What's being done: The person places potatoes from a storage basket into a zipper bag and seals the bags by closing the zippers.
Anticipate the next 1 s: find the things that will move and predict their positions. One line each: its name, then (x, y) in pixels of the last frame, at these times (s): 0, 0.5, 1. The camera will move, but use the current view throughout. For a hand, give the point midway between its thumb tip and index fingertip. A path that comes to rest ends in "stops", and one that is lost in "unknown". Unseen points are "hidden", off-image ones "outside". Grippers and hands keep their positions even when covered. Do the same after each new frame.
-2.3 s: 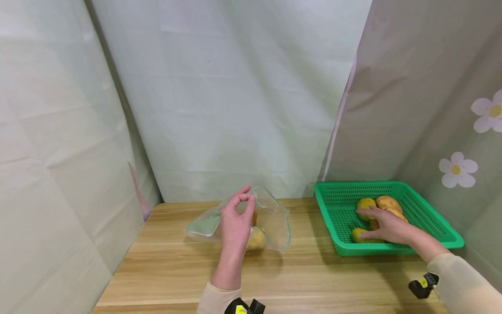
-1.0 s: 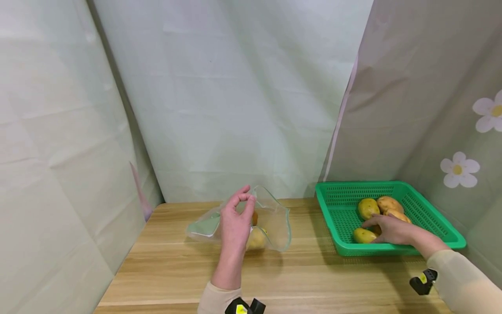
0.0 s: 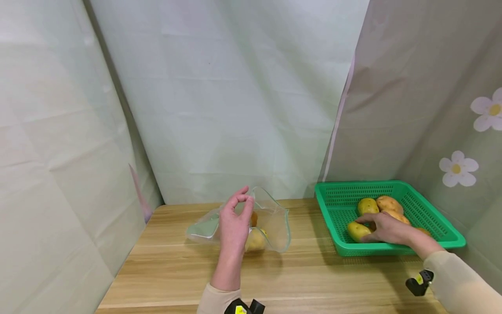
oblong yellow potato: (361, 232) (355, 225) (351, 217)
right hand: (351, 232) (344, 224) (341, 217)

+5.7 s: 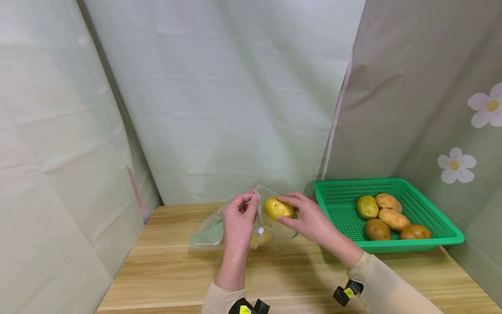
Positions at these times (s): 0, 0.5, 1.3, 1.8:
oblong yellow potato: (279, 209) (277, 203) (268, 220) (271, 230)

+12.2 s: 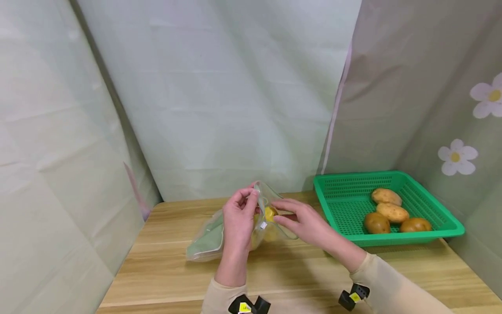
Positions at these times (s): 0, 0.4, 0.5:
round greenish-yellow potato: (269, 215) (255, 221) (255, 221)
right hand: (264, 211) (282, 211) (290, 208)

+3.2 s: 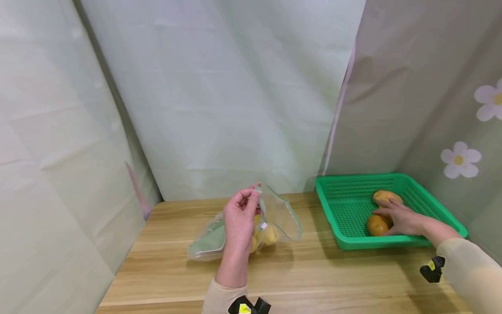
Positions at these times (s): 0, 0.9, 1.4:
brown potato: (379, 225) (377, 223) (370, 206)
right hand: (372, 227) (368, 225) (358, 206)

